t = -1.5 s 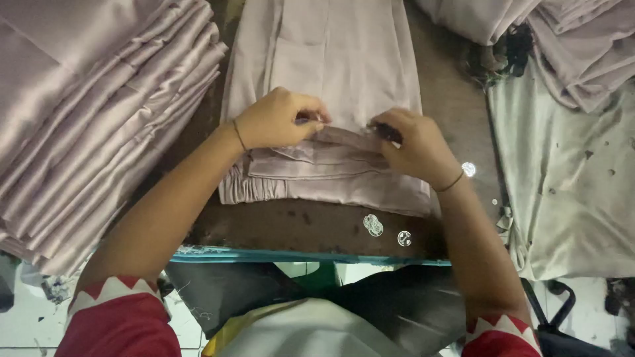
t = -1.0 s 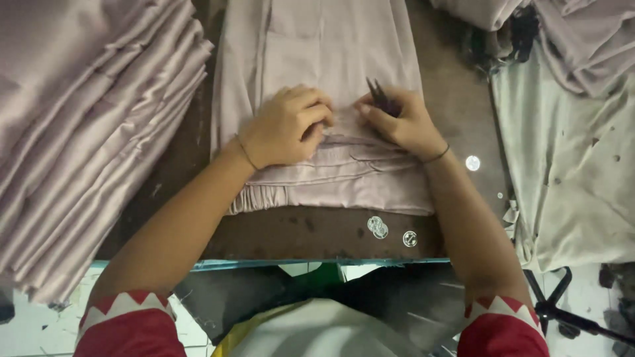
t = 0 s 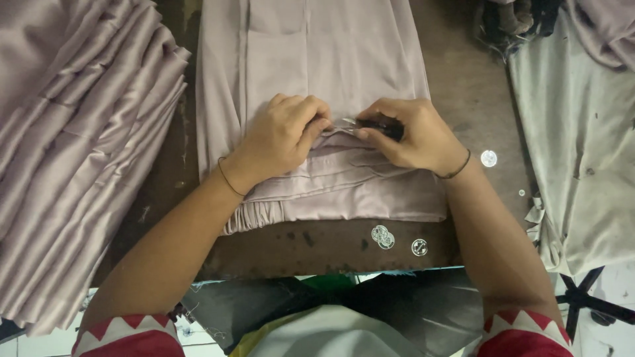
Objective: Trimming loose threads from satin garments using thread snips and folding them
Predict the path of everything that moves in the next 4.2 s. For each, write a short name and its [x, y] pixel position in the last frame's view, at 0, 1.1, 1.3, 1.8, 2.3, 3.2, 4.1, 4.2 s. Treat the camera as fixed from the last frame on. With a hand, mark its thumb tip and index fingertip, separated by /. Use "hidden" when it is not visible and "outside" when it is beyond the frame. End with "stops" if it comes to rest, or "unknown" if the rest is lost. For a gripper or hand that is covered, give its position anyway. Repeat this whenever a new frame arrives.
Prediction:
mauve satin trousers: [317, 115] [310, 106] [310, 105] [311, 103] [321, 119] [317, 111] [319, 105] [320, 106]
dark thread snips with blue handle: [375, 125] [352, 131] [351, 133] [350, 130] [426, 106] [431, 124] [431, 127] [431, 132]
left hand: [330, 122]/[326, 121] [323, 113]/[321, 113] [323, 114]/[320, 114] [320, 112]/[320, 113] [143, 283]/[142, 276] [360, 144]/[362, 124] [363, 139]/[375, 130] [363, 139]/[376, 127]
right hand: [359, 133]/[357, 120] [333, 140]/[336, 126] [329, 139]/[331, 130] [333, 135]/[332, 127] [426, 86]/[419, 72] [412, 151]/[416, 140] stops

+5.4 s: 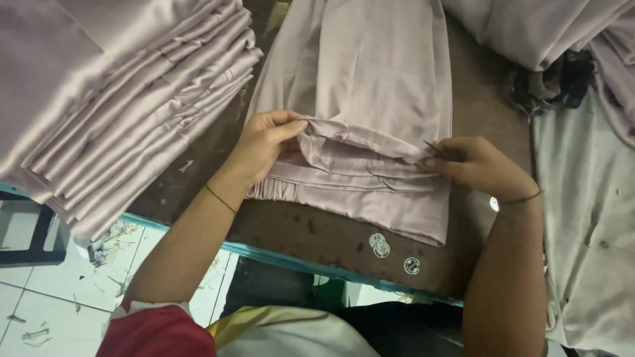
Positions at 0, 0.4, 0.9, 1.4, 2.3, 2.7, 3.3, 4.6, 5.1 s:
mauve satin trousers: [355, 119] [354, 111] [351, 109] [347, 113] [342, 128] [344, 114] [341, 120] [331, 129] [332, 130]
dark thread snips with blue handle: [444, 153] [453, 156] [468, 111] [469, 121] [423, 171] [440, 136] [430, 159] [405, 168] [404, 167]
left hand: [306, 125]/[310, 125] [295, 132]/[300, 109] [301, 78]/[294, 33] [313, 125]/[313, 115] [304, 189]/[316, 152] [323, 127]/[325, 118] [379, 185]/[384, 167] [378, 162]/[378, 157] [377, 163]/[375, 159]
right hand: [423, 164]/[441, 175] [436, 168]/[447, 176] [451, 111]/[462, 78] [443, 118]/[444, 116] [405, 188]/[402, 185] [419, 137]/[417, 130] [409, 154]/[402, 156] [390, 185]/[391, 179] [389, 180]/[389, 176]

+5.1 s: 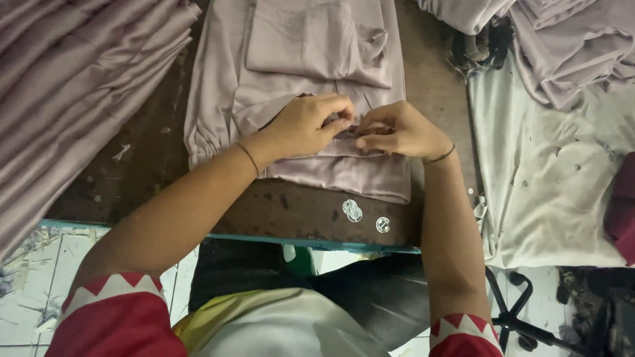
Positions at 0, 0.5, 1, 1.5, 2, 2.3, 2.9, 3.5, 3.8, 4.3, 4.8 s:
dark thread snips with blue handle: [372, 130] [396, 133] [400, 131] [383, 136] [384, 135] [377, 136] [373, 136] [370, 135] [369, 135] [371, 132] [405, 121]
left hand: [348, 127]/[346, 124] [374, 172]/[348, 177] [358, 149]/[359, 141] [352, 136]/[356, 133] [357, 129]/[357, 126] [357, 127]/[357, 124] [358, 122]/[357, 121] [360, 121]/[358, 118] [360, 118]/[358, 117] [363, 121]/[359, 118] [245, 171]/[264, 152]
right hand: [360, 144]/[358, 140] [383, 126]/[376, 131] [390, 120]/[386, 126] [379, 143]/[378, 138] [369, 149]/[372, 136] [363, 150]/[367, 136] [357, 149]/[361, 140] [353, 149]/[351, 137] [355, 150]/[353, 138] [349, 145]/[353, 141] [386, 113]/[385, 113]

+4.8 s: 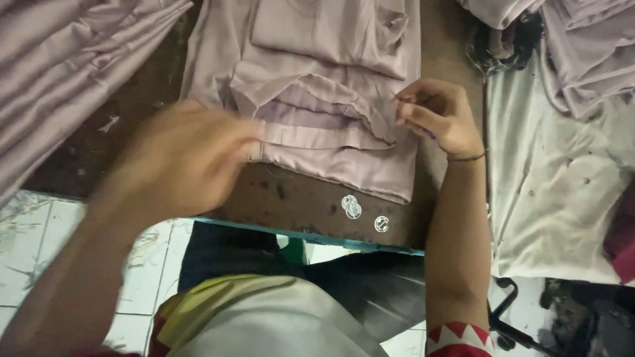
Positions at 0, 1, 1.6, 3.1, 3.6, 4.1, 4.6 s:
mauve satin trousers: [306, 91] [306, 91] [314, 85] [314, 64] [313, 75] stops
dark thread snips with blue handle: [417, 117] [385, 124] [385, 120] [319, 142] [336, 109] [336, 115] [340, 116]
left hand: [241, 156]/[263, 137] [254, 109]/[247, 98] [242, 72]/[241, 74] [272, 49]/[274, 46] [304, 82]/[306, 77] stops
right hand: [397, 106]/[397, 107] [359, 135]/[364, 132] [363, 128]/[363, 131] [289, 156]/[294, 125] [321, 110]/[331, 88] [321, 113]/[327, 98] [323, 115]/[330, 101]

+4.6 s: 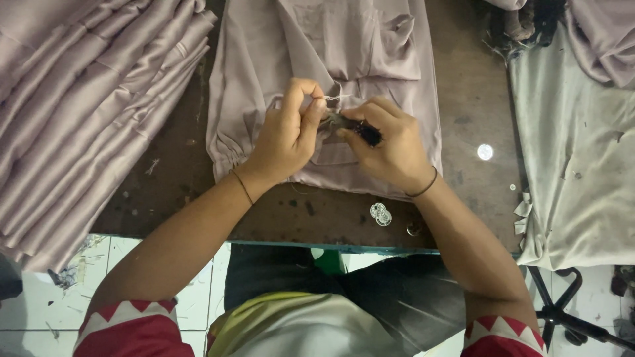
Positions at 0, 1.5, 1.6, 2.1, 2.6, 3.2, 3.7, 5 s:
dark thread snips with blue handle: [356, 127] [420, 109] [423, 105] [426, 122] [434, 124] [437, 129] [439, 125] [452, 99]
left hand: [320, 102]/[322, 99] [261, 130]/[254, 110] [251, 147]/[247, 133] [233, 142]/[228, 154] [253, 165]/[267, 134] [256, 158]/[264, 144] [348, 198]/[346, 181] [405, 128]/[396, 116]
right hand: [340, 128]/[345, 115] [416, 129]/[416, 113] [418, 122]/[429, 113] [414, 136]/[411, 116] [416, 141]/[412, 125] [423, 153]/[404, 129] [418, 150]/[415, 133] [417, 117]/[438, 99]

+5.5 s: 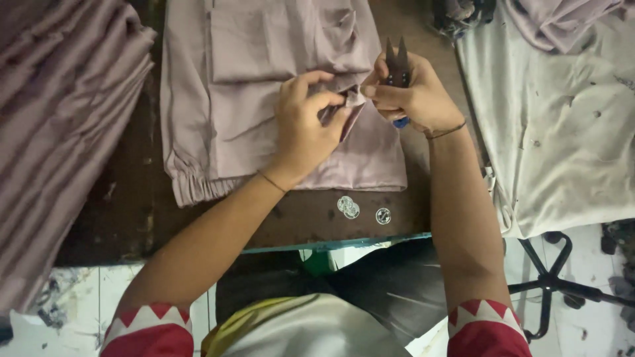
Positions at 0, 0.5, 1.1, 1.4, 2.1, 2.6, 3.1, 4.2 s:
dark thread snips with blue handle: [398, 79] [399, 78] [385, 104] [380, 106] [382, 105] [402, 92] [381, 102] [390, 120]
left hand: [348, 107]/[343, 102] [330, 87]/[333, 94] [342, 95]/[344, 99] [345, 97]/[350, 101] [349, 99]/[353, 103] [145, 169]/[161, 181] [233, 178]/[209, 156] [215, 171]/[209, 167]
right hand: [362, 91]/[388, 83] [365, 92]/[387, 77] [365, 118]/[373, 107] [365, 115]/[376, 114] [370, 111]/[374, 105] [374, 109]/[417, 100] [365, 119]/[386, 117] [373, 147]/[391, 139]

